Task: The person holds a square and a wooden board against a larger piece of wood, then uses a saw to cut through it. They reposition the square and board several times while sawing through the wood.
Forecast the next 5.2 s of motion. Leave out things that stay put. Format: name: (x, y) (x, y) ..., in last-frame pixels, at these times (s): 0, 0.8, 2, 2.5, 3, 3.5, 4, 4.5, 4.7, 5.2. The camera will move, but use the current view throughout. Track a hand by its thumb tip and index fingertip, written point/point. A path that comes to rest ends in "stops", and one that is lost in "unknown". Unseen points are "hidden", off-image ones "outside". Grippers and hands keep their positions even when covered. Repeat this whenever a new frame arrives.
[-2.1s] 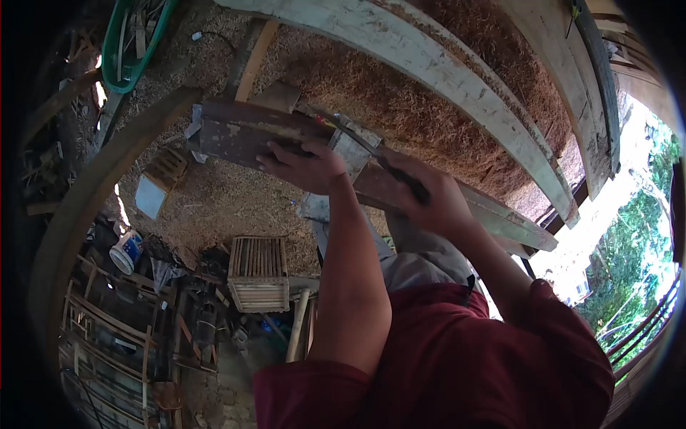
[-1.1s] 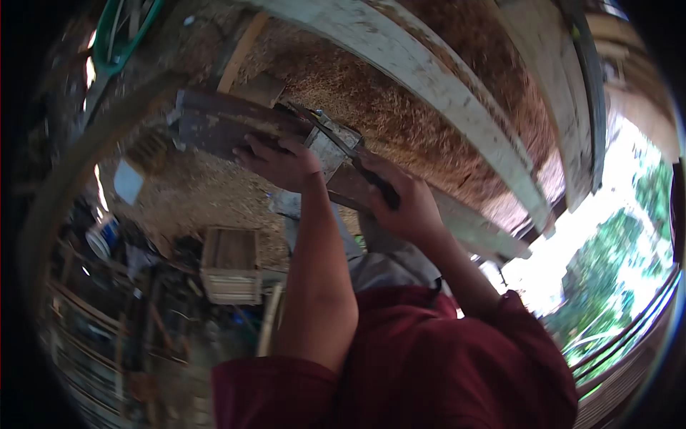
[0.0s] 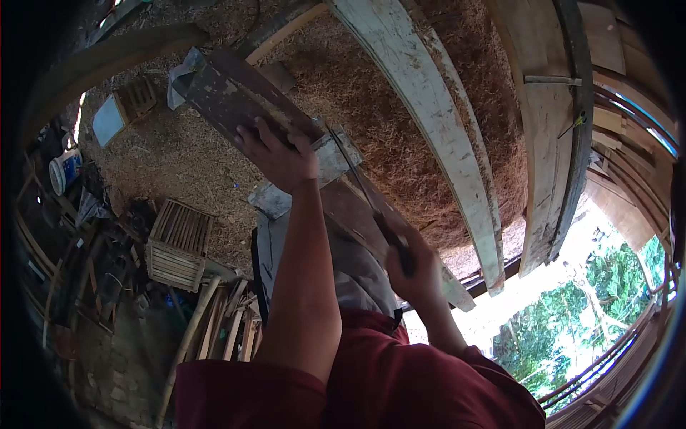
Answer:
hand saw with dark handle: (363, 191) (366, 189) (395, 229) (355, 176) (347, 165) (365, 188) (347, 160) (360, 180) (345, 156) (364, 188)
right hand: (394, 245)/(392, 222) (393, 238)/(391, 213) (412, 278)/(408, 255) (383, 231)/(383, 199) (376, 217)/(373, 190) (391, 238)/(390, 213) (376, 218)/(375, 194) (383, 239)/(383, 215) (376, 218)/(376, 192) (381, 245)/(385, 221)

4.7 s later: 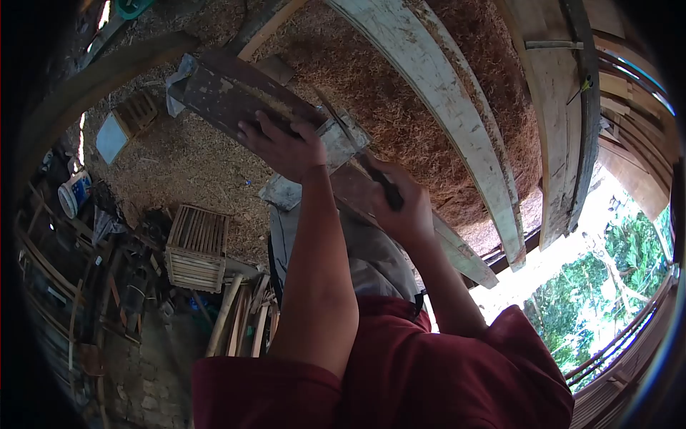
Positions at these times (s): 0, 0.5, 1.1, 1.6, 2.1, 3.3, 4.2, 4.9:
hand saw with dark handle: (349, 138) (373, 169) (369, 166) (345, 139) (368, 170) (358, 161) (345, 143) (367, 167)
short white-painted wooden board: (317, 162) (317, 160) (314, 161) (310, 163) (309, 161) (303, 164) (301, 167) (306, 163)
right hand: (389, 199)/(386, 172) (396, 226)/(398, 201) (391, 218)/(393, 193) (380, 187)/(375, 163) (394, 222)/(394, 198) (395, 213)/(388, 189) (383, 191)/(376, 169) (395, 216)/(393, 192)

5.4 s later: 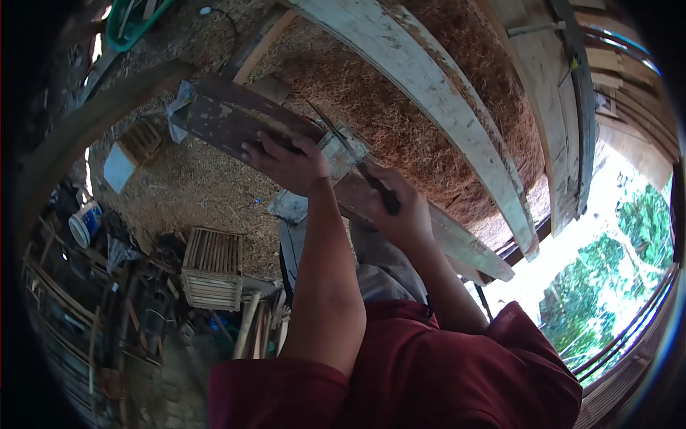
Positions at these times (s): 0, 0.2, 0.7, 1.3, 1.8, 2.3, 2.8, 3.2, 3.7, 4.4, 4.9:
hand saw with dark handle: (346, 147) (374, 177) (360, 150) (358, 150) (375, 180) (353, 150) (361, 158) (353, 150) (385, 186) stops
right hand: (384, 202)/(384, 177) (404, 233)/(404, 209) (387, 202)/(390, 177) (388, 203)/(388, 177) (402, 233)/(404, 210) (395, 205)/(392, 181) (393, 212)/(394, 191) (386, 205)/(386, 181) (414, 236)/(414, 213) (405, 217)/(402, 196) (411, 227)/(408, 206)

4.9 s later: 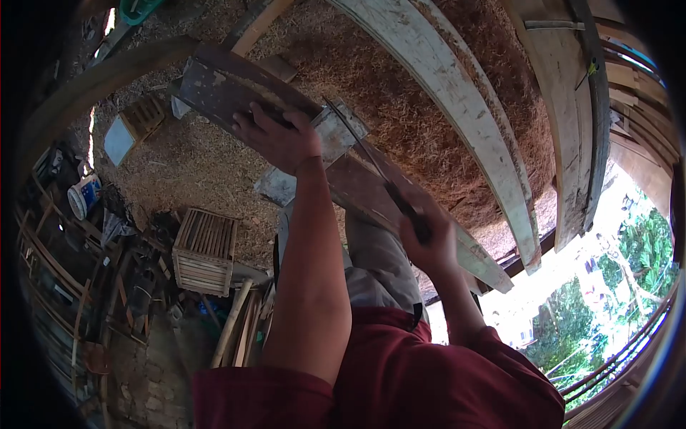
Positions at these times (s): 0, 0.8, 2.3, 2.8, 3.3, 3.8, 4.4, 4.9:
hand saw with dark handle: (375, 165) (381, 174) (414, 104) (424, 98) stops
short white-painted wooden board: (313, 153) (306, 157) (313, 158) (292, 132) (288, 153) (292, 152) (295, 157) (298, 151)
left hand: (283, 112)/(250, 104) (283, 113)/(251, 105) (340, 163)/(310, 131) (304, 142)/(288, 121) (327, 150)/(298, 123) (326, 152)/(288, 121) (307, 111)/(291, 95) (326, 110)/(312, 99)
right hand: (407, 217)/(406, 192) (415, 228)/(410, 212) (371, 146)/(378, 139) (375, 141)/(381, 137) stops

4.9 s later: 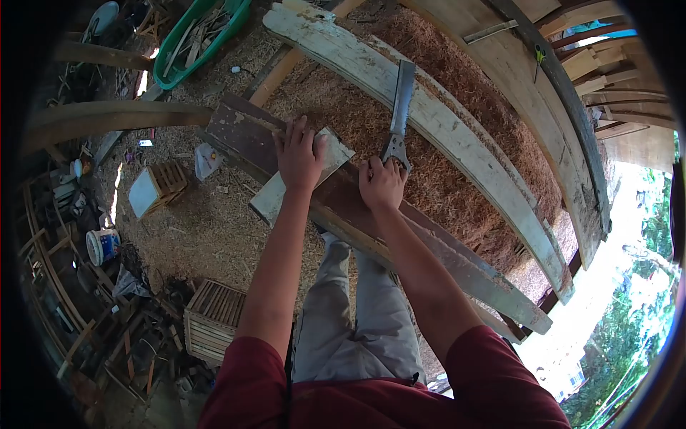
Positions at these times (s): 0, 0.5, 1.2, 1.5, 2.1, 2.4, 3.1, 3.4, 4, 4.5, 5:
hand saw with dark handle: (400, 118) (399, 119) (399, 118) (399, 119) (398, 119) (399, 119) (398, 119) (398, 120) (397, 120) (401, 125) (393, 48)
short white-painted wooden board: (302, 177) (301, 178) (301, 175) (285, 154) (268, 150) (271, 151) (272, 157) (296, 177) (307, 176) (302, 182) (297, 185)
left hand: (322, 137)/(311, 134) (318, 134)/(307, 130) (330, 179)/(306, 149) (293, 159)/(285, 153) (268, 133)/(265, 127) (271, 135)/(264, 130) (281, 149)/(271, 138) (313, 176)/(304, 160) (290, 126)/(267, 120) (281, 126)/(254, 126) (280, 130)/(256, 127)
right hand: (367, 163)/(373, 166) (365, 164)/(371, 165) (364, 165)/(371, 164) (364, 165)/(371, 164) (365, 164)/(370, 164) (365, 165)/(370, 164) (365, 165)/(370, 163) (364, 165)/(370, 164) (365, 164)/(371, 164) (380, 172)/(383, 158) (417, 122)/(428, 110)

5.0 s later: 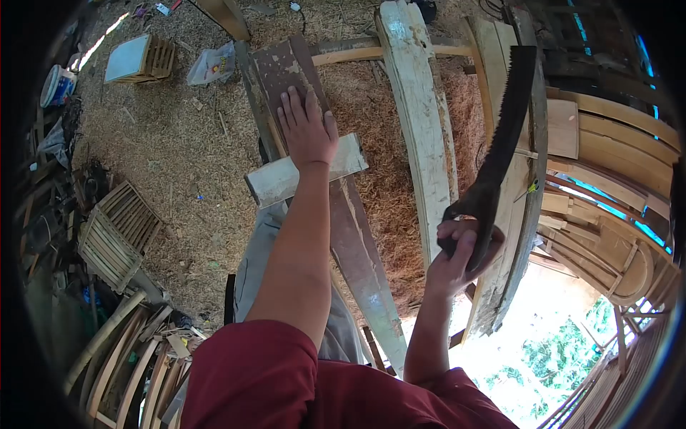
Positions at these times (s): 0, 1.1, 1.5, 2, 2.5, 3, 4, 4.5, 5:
hand saw with dark handle: (493, 166) (360, 144) (363, 149) (368, 157) (364, 155) (364, 155) (365, 157) (366, 155) (378, 172)
short white-painted wooden board: (307, 171) (306, 158) (307, 156) (308, 154) (308, 160) (306, 165) (312, 164) (315, 161) (323, 157)
left hand: (326, 112)/(307, 92) (333, 117)/(306, 88) (337, 118)/(306, 88) (338, 119)/(306, 88) (339, 118)/(306, 88) (328, 114)/(306, 89) stops
right hand: (469, 224)/(478, 219) (388, 184)/(390, 201) (393, 190)/(396, 208) (396, 201)/(402, 221) (386, 198)/(391, 214) (387, 200)/(391, 217) (383, 201)/(386, 215) (388, 195)/(389, 208) (401, 215)/(405, 233)

